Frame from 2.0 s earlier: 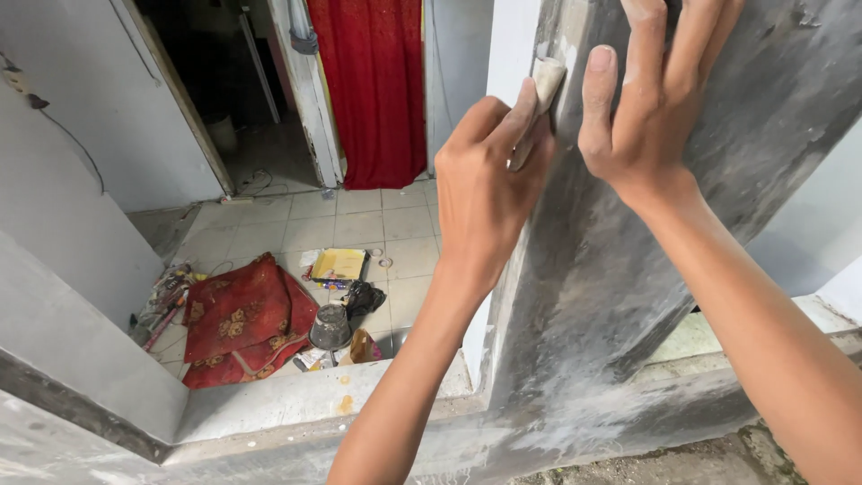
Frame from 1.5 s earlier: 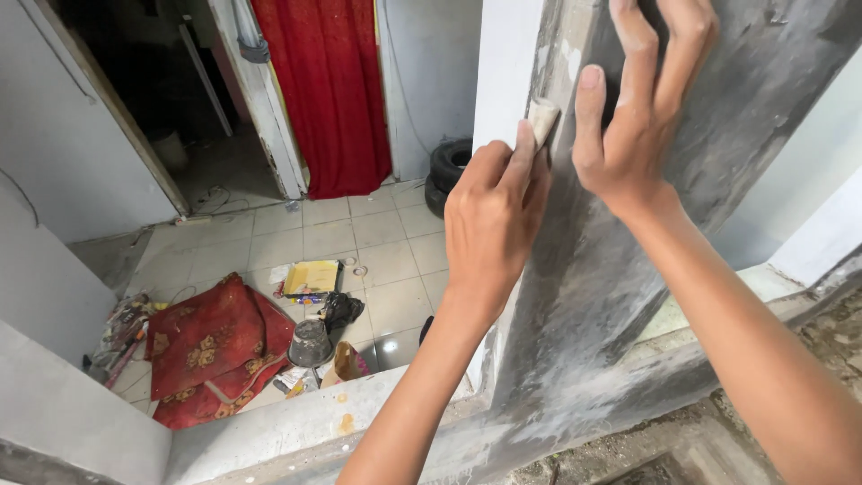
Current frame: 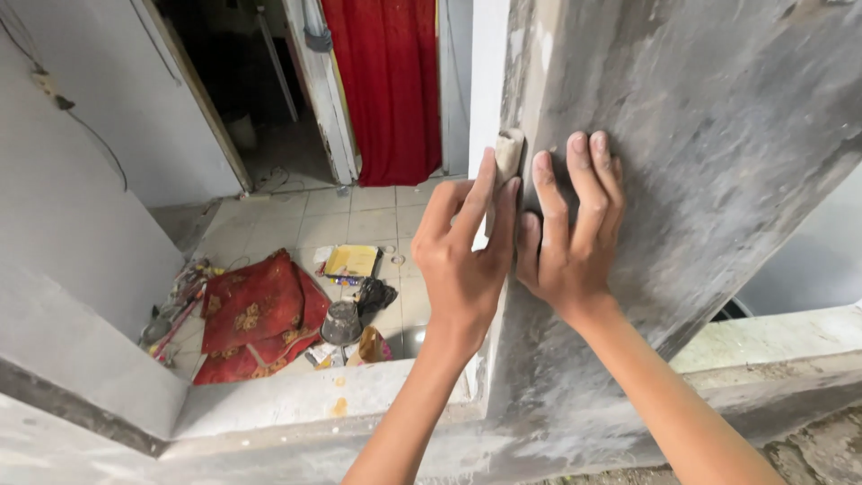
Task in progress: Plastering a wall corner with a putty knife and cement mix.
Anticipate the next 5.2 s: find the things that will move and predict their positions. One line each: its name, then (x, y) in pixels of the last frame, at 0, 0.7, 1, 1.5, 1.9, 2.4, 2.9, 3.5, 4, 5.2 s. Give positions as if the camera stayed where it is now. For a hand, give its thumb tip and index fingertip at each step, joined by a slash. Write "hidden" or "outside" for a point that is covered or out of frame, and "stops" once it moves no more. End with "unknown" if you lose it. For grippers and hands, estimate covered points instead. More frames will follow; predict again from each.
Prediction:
small beige roll of sandpaper: (508, 154) (486, 251) (483, 268) (482, 282) (474, 278) (479, 259) (497, 278) (491, 260) (415, 301) (420, 355)
left hand: (509, 206)/(494, 153) (488, 276)/(474, 250) (487, 290)/(473, 269) (486, 304)/(473, 283) (475, 297)/(463, 274) (480, 279)/(467, 257) (494, 298)/(484, 279) (485, 288)/(474, 267) (418, 324)/(403, 305) (420, 369)/(409, 356)
right hand: (530, 212)/(542, 159) (518, 229)/(530, 174) (517, 233)/(526, 178) (516, 233)/(528, 178) (509, 238)/(520, 186) (520, 235)/(535, 184) (543, 238)/(565, 187) (532, 246)/(549, 194) (447, 253)/(462, 198) (459, 339)/(463, 310)

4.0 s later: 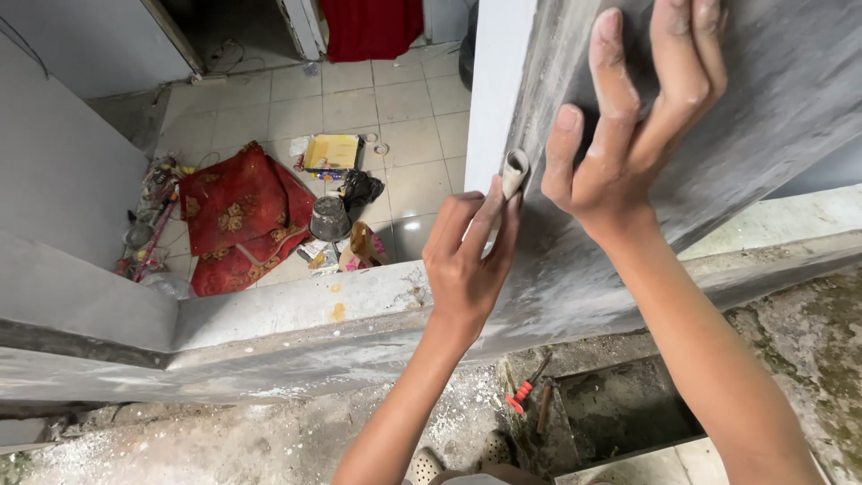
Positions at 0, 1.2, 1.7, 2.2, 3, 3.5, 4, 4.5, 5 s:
small beige roll of sandpaper: (513, 175) (500, 241) (496, 260) (505, 254) (491, 272) (483, 267) (476, 285) (478, 284) (481, 274)
left hand: (512, 203)/(502, 178) (497, 256)/(490, 241) (494, 276)/(491, 262) (500, 275)/(495, 255) (489, 290)/(482, 290) (481, 284)/(472, 285) (474, 295)/(466, 298) (478, 299)/(472, 300) (479, 293)/(472, 293)
right hand: (576, 106)/(613, 23) (538, 226)/(549, 192) (539, 232)/(547, 200) (549, 236)/(561, 203) (545, 242)/(560, 209) (517, 275)/(524, 248) (522, 271)/(524, 243) (519, 291)/(519, 264) (515, 302)/(510, 278)

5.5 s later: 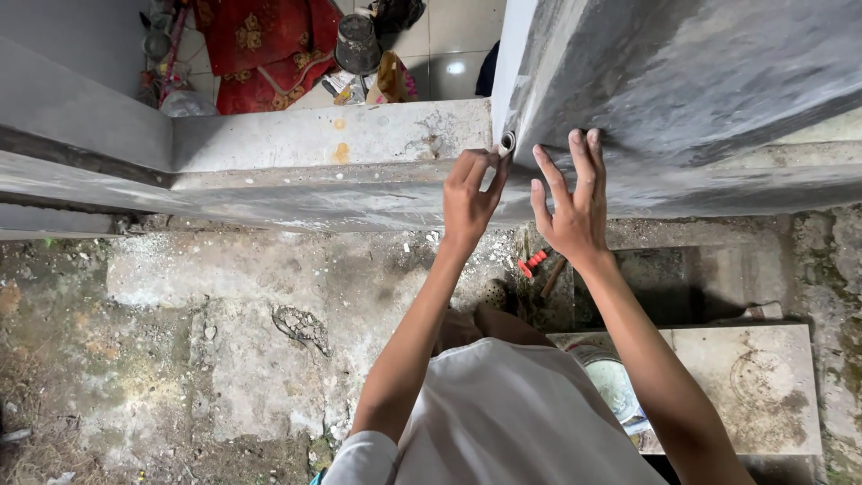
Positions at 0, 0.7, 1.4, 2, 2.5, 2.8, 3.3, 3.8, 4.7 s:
small beige roll of sandpaper: (506, 144) (508, 135) (501, 144) (507, 119) (473, 166) (414, 200) (270, 252) (159, 230) (85, 179)
left hand: (503, 160)/(498, 159) (504, 157)/(499, 153) (499, 156)/(491, 155) (502, 142)/(494, 138) (475, 175)/(465, 165) (417, 212)/(402, 201) (269, 270)/(246, 249) (160, 250)/(126, 231) (47, 199)/outside
right hand: (537, 181)/(534, 151) (532, 175)/(544, 139) (523, 170)/(538, 132) (521, 179)/(533, 140) (502, 199)/(505, 169) (426, 224)/(426, 189) (292, 260)/(285, 232) (185, 240)/(169, 218) (97, 191)/(97, 183)

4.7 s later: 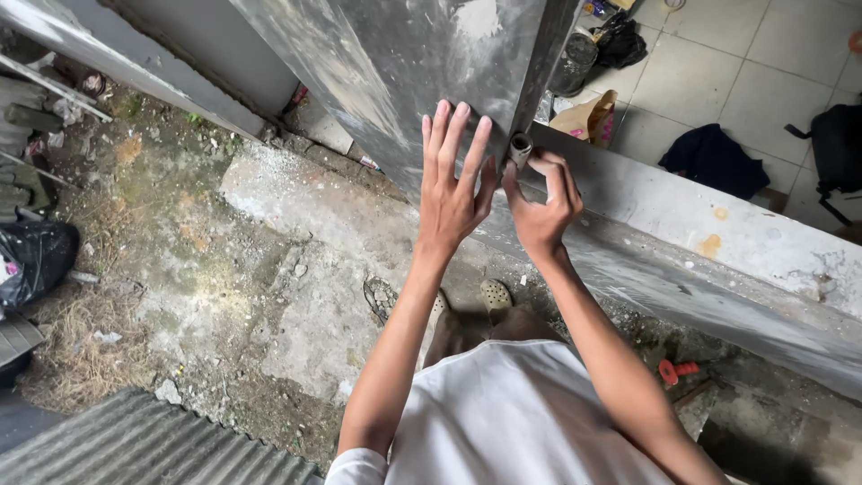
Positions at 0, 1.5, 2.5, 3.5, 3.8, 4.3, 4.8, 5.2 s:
small beige roll of sandpaper: (519, 151) (547, 145) (538, 180) (537, 182) (545, 172) (551, 170) (563, 165) (571, 167)
left hand: (485, 157)/(487, 120) (499, 173)/(519, 131) (501, 191)/(526, 147) (500, 194)/(522, 148) (500, 189)/(524, 144) (507, 195)/(528, 151) (513, 203)/(534, 163) (508, 202)/(536, 166)
right hand: (514, 163)/(532, 160) (541, 161)/(557, 155) (534, 189)/(543, 189) (540, 188)/(546, 186) (544, 184)/(551, 182) (548, 186)/(560, 184) (554, 181)/(569, 183) (566, 178)/(580, 181)

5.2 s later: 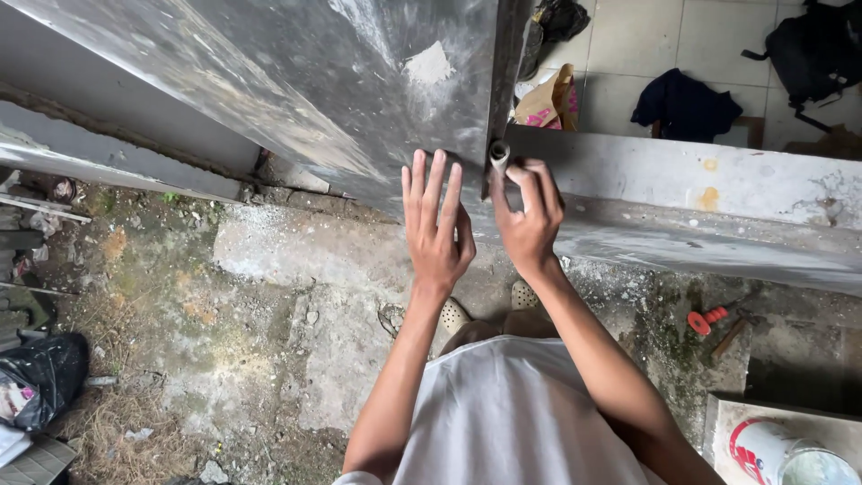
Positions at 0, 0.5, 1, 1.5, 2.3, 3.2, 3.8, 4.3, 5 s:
small beige roll of sandpaper: (500, 159) (512, 156) (543, 151) (554, 155) (541, 153) (552, 123) (525, 87) (535, 98) outside
left hand: (455, 205)/(465, 166) (475, 184)/(478, 141) (481, 185)/(483, 139) (482, 184)/(486, 139) (477, 185)/(501, 142) (488, 176)/(488, 133) (475, 162)/(474, 121) (482, 165)/(486, 119) (483, 124)/(484, 71)
right hand: (499, 170)/(511, 170) (512, 177)/(522, 169) (538, 171)/(554, 155) (549, 171)/(565, 159) (542, 173)/(554, 159) (545, 152)/(562, 134) (523, 114)/(542, 104) (532, 124)/(549, 118) (532, 31)/(554, 18)

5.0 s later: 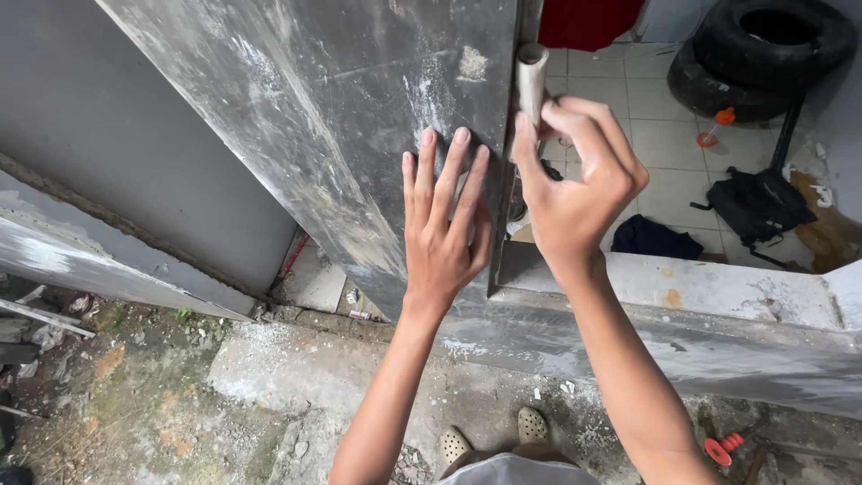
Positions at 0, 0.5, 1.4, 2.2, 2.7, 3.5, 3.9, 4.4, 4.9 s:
small beige roll of sandpaper: (531, 84) (521, 118) (529, 98) (545, 98) (629, 5) outside outside outside outside
left hand: (474, 200)/(482, 150) (481, 207)/(484, 154) (486, 204)/(490, 148) (513, 175)/(519, 115) (558, 133)/(579, 66) (598, 84)/outside (597, 57)/outside (603, 30)/outside (625, 33)/outside
right hand: (525, 118)/(544, 109) (519, 145)/(536, 138) (526, 129)/(545, 123) (546, 123)/(566, 113) (622, 37)/(649, 33) outside outside outside outside

